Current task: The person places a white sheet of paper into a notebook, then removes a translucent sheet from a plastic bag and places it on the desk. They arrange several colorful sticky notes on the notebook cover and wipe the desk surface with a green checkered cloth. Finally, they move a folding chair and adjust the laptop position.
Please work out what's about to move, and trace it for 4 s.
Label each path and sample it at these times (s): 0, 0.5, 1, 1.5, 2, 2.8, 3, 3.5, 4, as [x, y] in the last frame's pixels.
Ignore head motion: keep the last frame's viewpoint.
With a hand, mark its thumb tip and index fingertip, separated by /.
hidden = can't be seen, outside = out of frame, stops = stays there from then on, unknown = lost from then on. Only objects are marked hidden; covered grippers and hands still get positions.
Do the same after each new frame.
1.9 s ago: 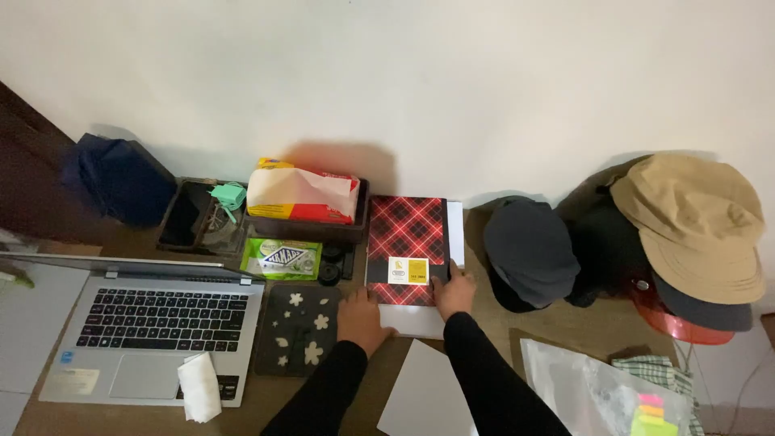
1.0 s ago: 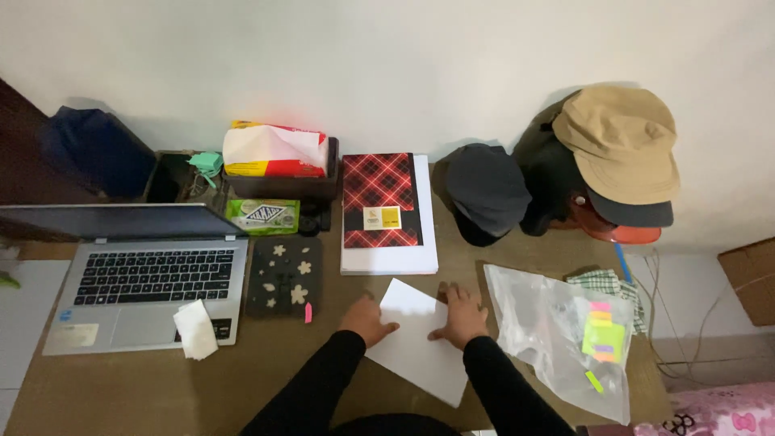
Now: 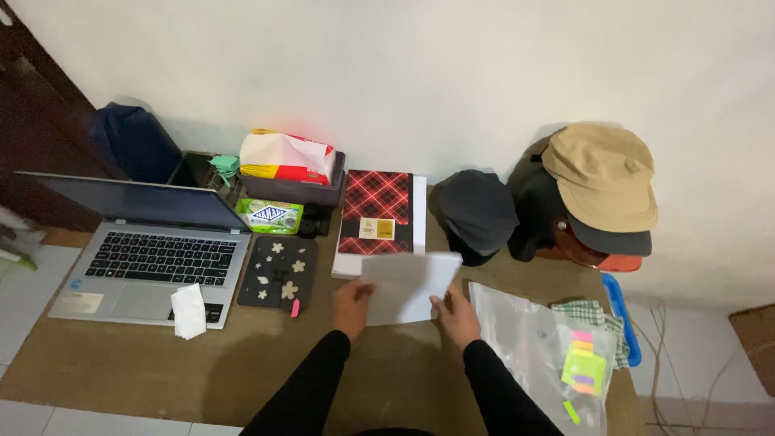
white sheet of paper: [406, 287] [387, 224] [381, 205] [372, 201] [372, 199] [372, 196] [373, 198] stops
left hand: [371, 286]/[374, 284] [357, 240]/[348, 245] [365, 231]/[358, 226] [345, 218]/[336, 206] [358, 232]/[344, 215] [356, 220]/[348, 218] [361, 237]/[347, 222] [361, 234]/[347, 223] [360, 238]/[343, 216]
right hand: [430, 296]/[438, 283] [426, 249]/[429, 244] [376, 230]/[396, 231] [401, 232]/[408, 222] [399, 231]/[405, 229] [395, 225]/[400, 215] [392, 223]/[401, 213] [393, 215]/[403, 204] [396, 241]/[402, 233]

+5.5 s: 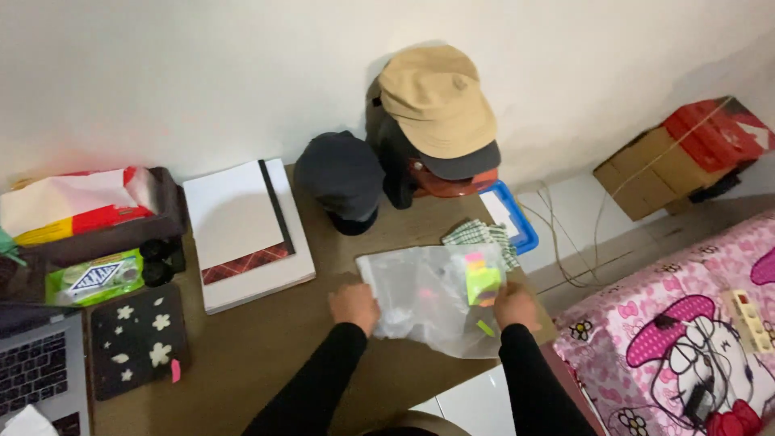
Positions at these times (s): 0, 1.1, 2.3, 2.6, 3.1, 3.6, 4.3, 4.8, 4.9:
translucent plastic bag: [431, 298] [356, 322] [313, 249] [317, 224] [377, 217] [374, 256] [336, 353] [274, 361] [263, 360]
neon sticky note pack: [482, 281] [343, 316] [293, 390] stops
small neon green sticky flag: [486, 328] [394, 286] [371, 315] stops
left hand: [374, 302]/[366, 304] [331, 258]/[330, 253] [232, 224]/[244, 233] [261, 231]/[224, 210] [308, 245]/[310, 252] [287, 242]/[290, 246] [345, 265]/[334, 201] [280, 267]/[256, 275] [271, 268]/[248, 281]
right hand: [501, 287]/[506, 287] [384, 275]/[376, 255] [373, 214]/[377, 186] [386, 194]/[377, 199] [437, 189]/[446, 180] [426, 233]/[445, 206] [300, 291]/[304, 245] [350, 322]/[346, 321] [346, 312]/[318, 305]

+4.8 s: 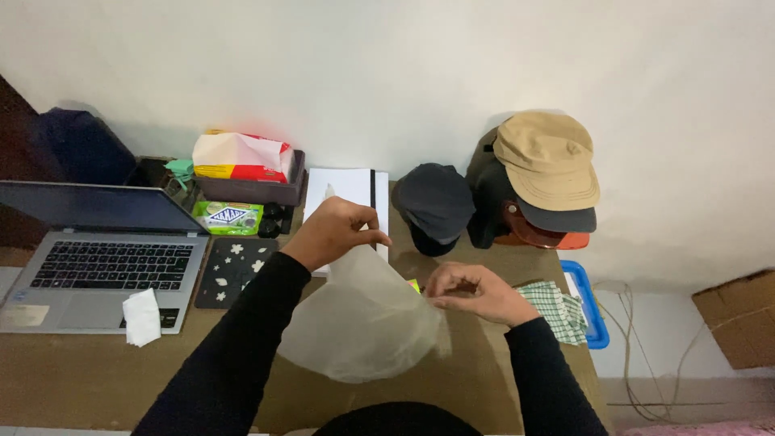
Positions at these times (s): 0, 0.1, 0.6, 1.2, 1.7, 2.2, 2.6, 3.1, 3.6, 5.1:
translucent plastic bag: [361, 312] [353, 307] [338, 302] [364, 286] [394, 302] [353, 305] [357, 297] [383, 298] [361, 261] [358, 235]
left hand: [392, 239]/[369, 241] [386, 237]/[364, 242] [362, 227]/[347, 237] [346, 241]/[334, 237] [354, 252]/[348, 255] [362, 248]/[352, 250] [373, 252]/[374, 255] [368, 248]/[362, 262] [296, 193]/[296, 223] [334, 238]/[338, 238]
right hand: [431, 304]/[429, 303] [431, 295]/[410, 281] [402, 291]/[389, 264] [422, 249]/[416, 238] [461, 244]/[483, 259] [427, 263]/[424, 242] [412, 246]/[421, 219] [427, 229]/[425, 238] [397, 301]/[391, 284] [436, 232]/[430, 251]

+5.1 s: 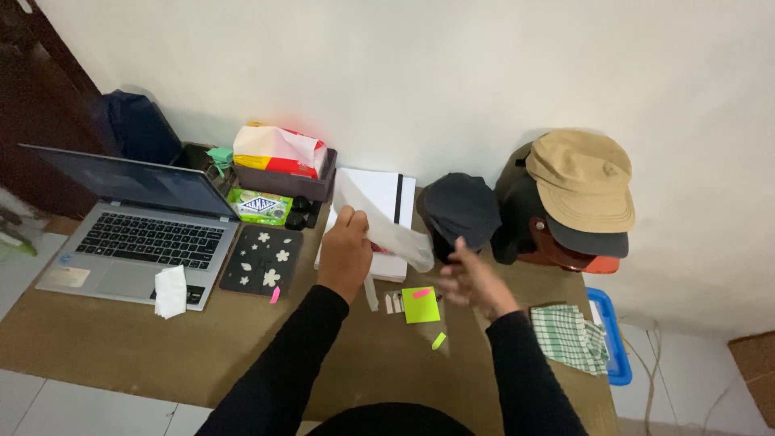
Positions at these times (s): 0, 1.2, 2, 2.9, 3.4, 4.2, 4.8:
translucent plastic bag: [383, 233] [373, 242] [371, 246] [399, 268] [430, 271] [395, 284] [424, 284]
left hand: [360, 233]/[363, 233] [336, 209]/[340, 212] [335, 202]/[334, 200] [338, 222]/[343, 223] [391, 248]/[386, 214] [410, 239]/[404, 207] [375, 241]/[359, 248]
right hand: [461, 238]/[451, 257] [411, 272]/[434, 233] [385, 273]/[394, 263] [441, 239]/[440, 241] [477, 231]/[480, 225] [413, 241]/[431, 253] [503, 207]/[493, 217]

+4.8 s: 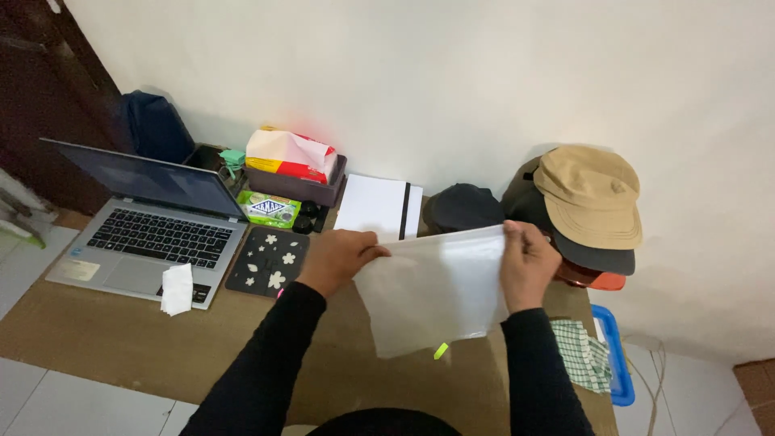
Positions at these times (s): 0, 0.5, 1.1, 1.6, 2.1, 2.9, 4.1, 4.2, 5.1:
translucent plastic bag: [431, 291] [447, 256] [502, 371] [512, 387] [513, 380] [509, 391] [486, 399] [486, 402] [500, 351]
left hand: [385, 246]/[368, 253] [395, 240]/[386, 248] [455, 326]/[447, 333] [514, 386]/[527, 354] [511, 377]/[529, 351] [479, 342]/[483, 322] [452, 358]/[447, 354] [451, 355]/[446, 352] [497, 307]/[492, 301]
right hand: [512, 218]/[502, 228] [556, 237]/[537, 243] [583, 362]/[581, 374] [517, 385]/[539, 367] [516, 375]/[540, 365] [548, 413]/[580, 413] [509, 359]/[518, 359] [505, 359]/[511, 357] [554, 331]/[555, 328]

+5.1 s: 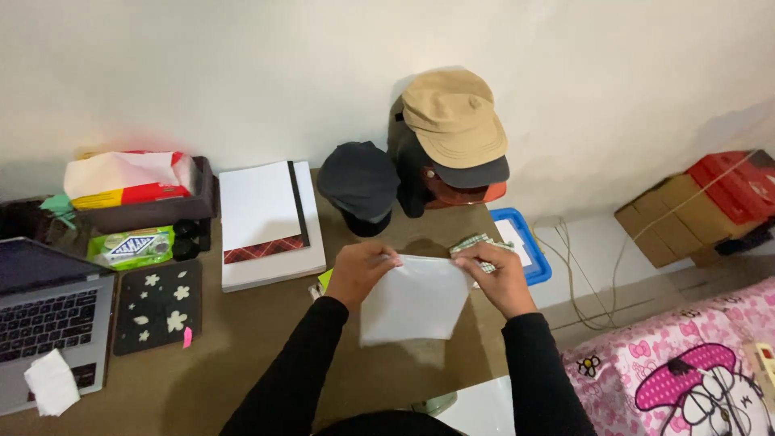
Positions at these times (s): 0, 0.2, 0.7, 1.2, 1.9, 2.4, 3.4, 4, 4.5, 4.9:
translucent plastic bag: [414, 298] [401, 294] [386, 281] [384, 276] [389, 266] [393, 269] [463, 316] [467, 316] [465, 320] [471, 324]
neon sticky note pack: [323, 282] [323, 282] [323, 282] [323, 282] [323, 282] [323, 282] [323, 282] [323, 282] [323, 282] [354, 277]
left hand: [401, 258]/[396, 254] [389, 256]/[383, 252] [349, 224]/[325, 205] [343, 244]/[335, 240] [352, 235]/[345, 238] [340, 231]/[344, 247] [467, 315]/[470, 292] [451, 306]/[453, 279] [456, 320]/[453, 286] [356, 269]/[347, 257]
right hand: [452, 261]/[452, 257] [447, 258]/[446, 256] [418, 275]/[426, 243] [423, 265]/[432, 230] [436, 256]/[434, 252] [445, 237]/[441, 256] [464, 317]/[469, 292] [488, 321]/[508, 308] [498, 334]/[513, 345] [413, 278]/[415, 278]

